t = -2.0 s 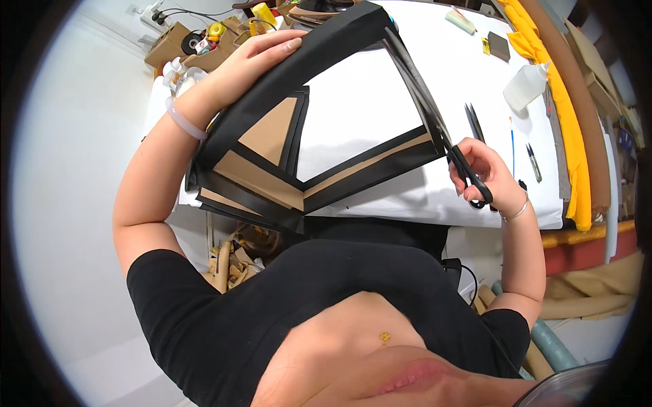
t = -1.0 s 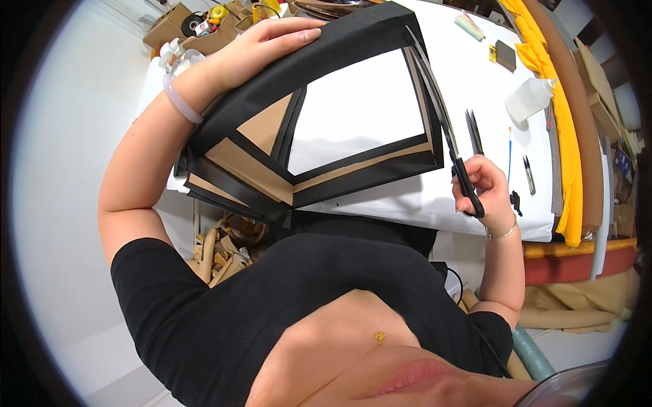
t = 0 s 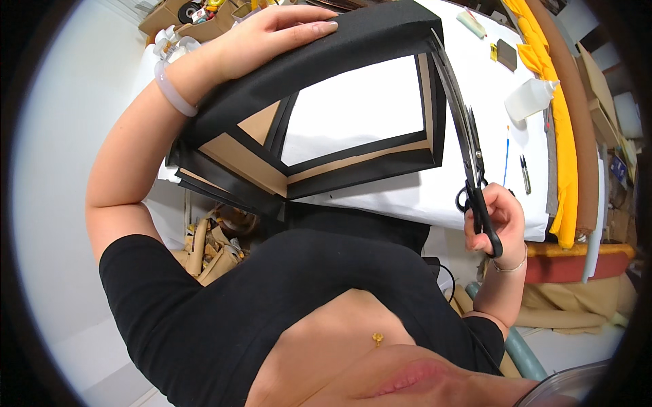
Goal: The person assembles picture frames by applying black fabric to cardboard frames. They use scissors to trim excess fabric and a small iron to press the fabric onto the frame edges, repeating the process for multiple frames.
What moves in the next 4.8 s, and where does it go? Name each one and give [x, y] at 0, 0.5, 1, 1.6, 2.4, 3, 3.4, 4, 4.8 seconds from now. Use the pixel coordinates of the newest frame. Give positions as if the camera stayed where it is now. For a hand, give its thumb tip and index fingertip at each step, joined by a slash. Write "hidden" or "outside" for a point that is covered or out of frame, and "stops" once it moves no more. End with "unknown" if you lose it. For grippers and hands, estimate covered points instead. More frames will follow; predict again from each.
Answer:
black fabric-covered cardboard frame: [318, 104] [320, 107] [330, 92] [325, 110] [312, 113] [303, 93] [301, 81] [300, 79] [295, 79]
black-handled scissors with silver blades: [472, 178] [458, 161] [463, 158] [461, 166] [385, 201] [303, 135] [292, 128] stops
left hand: [316, 32]/[336, 22] [323, 33]/[339, 22] [389, 30]/[362, 11] [324, 58]/outside [225, 130]/[241, 83] [218, 81]/[239, 44] [218, 69]/[239, 36] [219, 68]/[240, 35] [222, 64]/[240, 34]
right hand: [467, 247]/[475, 211] [442, 213]/[458, 192] [442, 201]/[457, 186] [435, 208]/[449, 191] [362, 245]/[385, 210] [294, 188]/[319, 159] [282, 179]/[308, 152] [278, 172]/[301, 154] [276, 172]/[300, 159]

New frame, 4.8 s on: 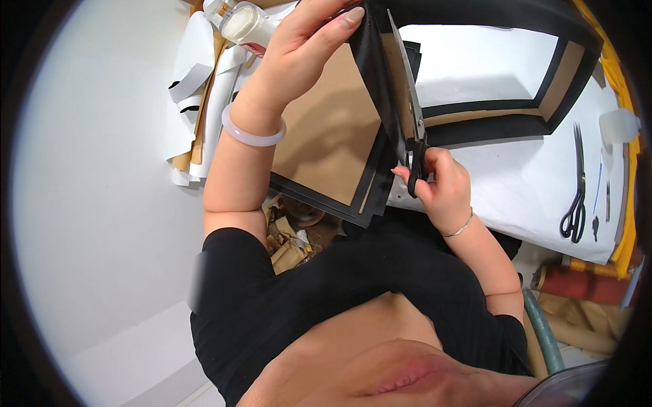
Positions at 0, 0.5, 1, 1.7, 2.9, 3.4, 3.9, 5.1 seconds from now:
black fabric-covered cardboard frame: [474, 66] [476, 67] [474, 69] [473, 72] [488, 71] [526, 119] [526, 134] [495, 54]
black-handled scissors with silver blades: [418, 124] [422, 136] [428, 129] [432, 135] [463, 175] [623, 243] [619, 225] hidden
left hand: [356, 16]/outside [359, 22]/outside [360, 23]/outside [365, 25]/outside [364, 26]/outside [411, 70]/[418, 50] [436, 74]/[422, 40] [451, 8]/[458, 29]
right hand: [394, 175]/[426, 162] [395, 192]/[430, 170] [401, 190]/[438, 161] [406, 191]/[437, 169] [444, 219]/[466, 209] [606, 251]/[607, 257] [605, 230]/[609, 242] outside

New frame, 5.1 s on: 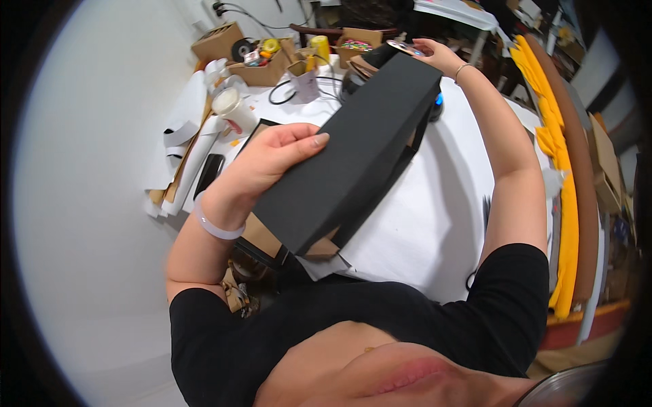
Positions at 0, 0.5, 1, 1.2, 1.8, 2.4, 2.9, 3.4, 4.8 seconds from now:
black fabric-covered cardboard frame: [351, 158] [350, 174] [344, 202] [345, 208] [342, 220] [352, 206] [344, 207] [356, 197] [367, 176]
black and copper iron: [379, 61] [457, 58] [443, 123] [423, 184] [395, 210] [476, 214] [426, 207] [466, 213] [480, 108]
left hand: [322, 135]/[333, 144] [339, 149]/[350, 160] [309, 229]/[329, 198] [325, 237]/[336, 212] [329, 238]/[338, 216] [329, 230]/[338, 206] [331, 236]/[340, 209] [308, 217]/[335, 197] [394, 110]/[402, 122]
right hand: [410, 58]/[416, 41] [448, 17]/[460, 13] unknown

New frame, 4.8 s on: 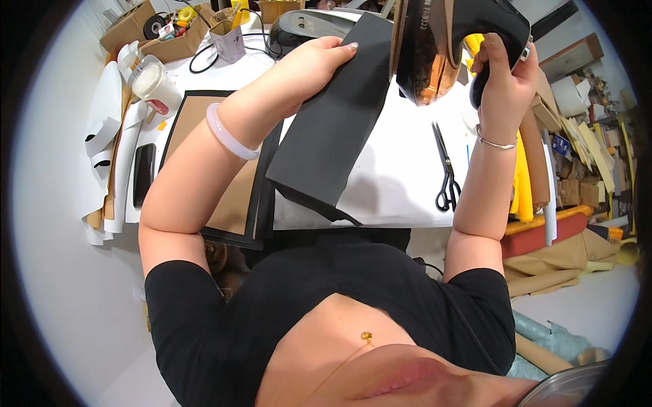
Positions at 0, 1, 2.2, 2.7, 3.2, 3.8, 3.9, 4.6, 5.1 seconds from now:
black fabric-covered cardboard frame: [334, 117] [328, 132] [328, 114] [328, 108] [289, 101] [265, 109] [264, 109] [262, 114] [269, 137]
black and copper iron: [448, 43] [443, 89] [462, 117] [461, 46] [423, 49] [344, 3] [341, 3] [329, 16] [338, 35]
left hand: [360, 46]/[363, 59] [339, 82]/[346, 65] [311, 94]/[318, 73] [355, 51]/[351, 35] [272, 41]/[277, 33] [224, 48]/[229, 68] [223, 50]/[228, 71] [229, 48]/[228, 75] [207, 75]/[223, 68]
right hand: [490, 40]/[496, 39] [493, 70]/[494, 70] [475, 128]/[483, 124] [476, 24]/[481, 20] [426, 49]/[433, 44] outside outside [327, 3]/outside [329, 125]/[324, 137]

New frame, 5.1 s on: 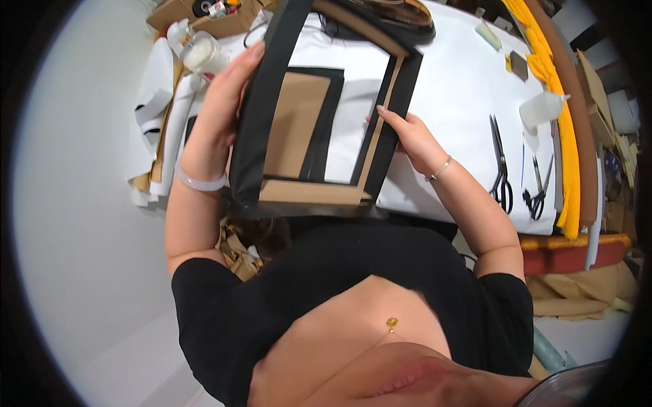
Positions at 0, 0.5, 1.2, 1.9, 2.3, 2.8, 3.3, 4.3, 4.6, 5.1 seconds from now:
black fabric-covered cardboard frame: [321, 112] [386, 96] [407, 160] [396, 134] [370, 118] [366, 118] [364, 126] [368, 121] [344, 113] [317, 123]
black and copper iron: [392, 12] [392, 12] [392, 12] [392, 12] [392, 12] [392, 12] [392, 12] [439, 28] [424, 22] [467, 7]
left hand: [256, 50]/[273, 43] [134, 106]/[210, 38] [387, 125]/[391, 95] [340, 45]/[359, 40] [228, 55]/[285, 41] [223, 84]/[282, 52] [276, 131]/[289, 71] [306, 44]/[323, 70] [287, 42]/[307, 65] [256, 63]/[277, 74]
right hand: [383, 105]/[378, 117] outside [465, 108]/[448, 74] [481, 139]/[461, 128] [479, 119]/[465, 94] [478, 106]/[465, 91] [480, 103]/[470, 93] [462, 1]/outside outside outside

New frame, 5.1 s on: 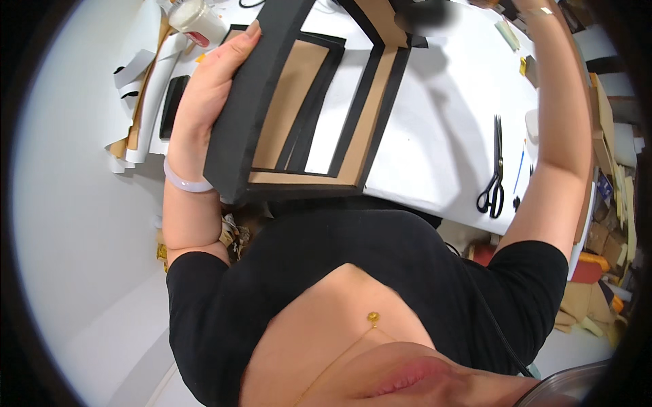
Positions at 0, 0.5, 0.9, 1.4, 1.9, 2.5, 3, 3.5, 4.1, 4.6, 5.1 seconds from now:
black fabric-covered cardboard frame: [308, 97] [300, 105] [296, 113] [286, 139] [281, 144] [288, 150] [292, 149] [323, 171] [315, 126] [332, 144] [332, 136]
black and copper iron: [494, 4] [457, 110] [422, 106] [400, 146] [381, 175] [381, 179] [366, 163] [380, 164] [448, 124] [433, 112] [433, 133]
left hand: [248, 23]/[270, 38] [240, 39]/[265, 35] [236, 47]/[265, 37] [222, 61]/[268, 38] [226, 64]/[261, 32] [263, 53]/[281, 21] [293, 25]/[305, 22] [393, 48]/[407, 33] [284, 27]/[300, 30] [335, 34]/[347, 33] [336, 28]/[346, 17]
right hand: outside [474, 97]/[488, 77] [421, 70]/[446, 64] [400, 111]/[425, 100] [395, 167]/[421, 155] [395, 185]/[416, 172] [379, 166]/[390, 154] [392, 158]/[405, 146] [457, 106]/[477, 103] [430, 77]/[447, 74] [442, 101]/[458, 101]

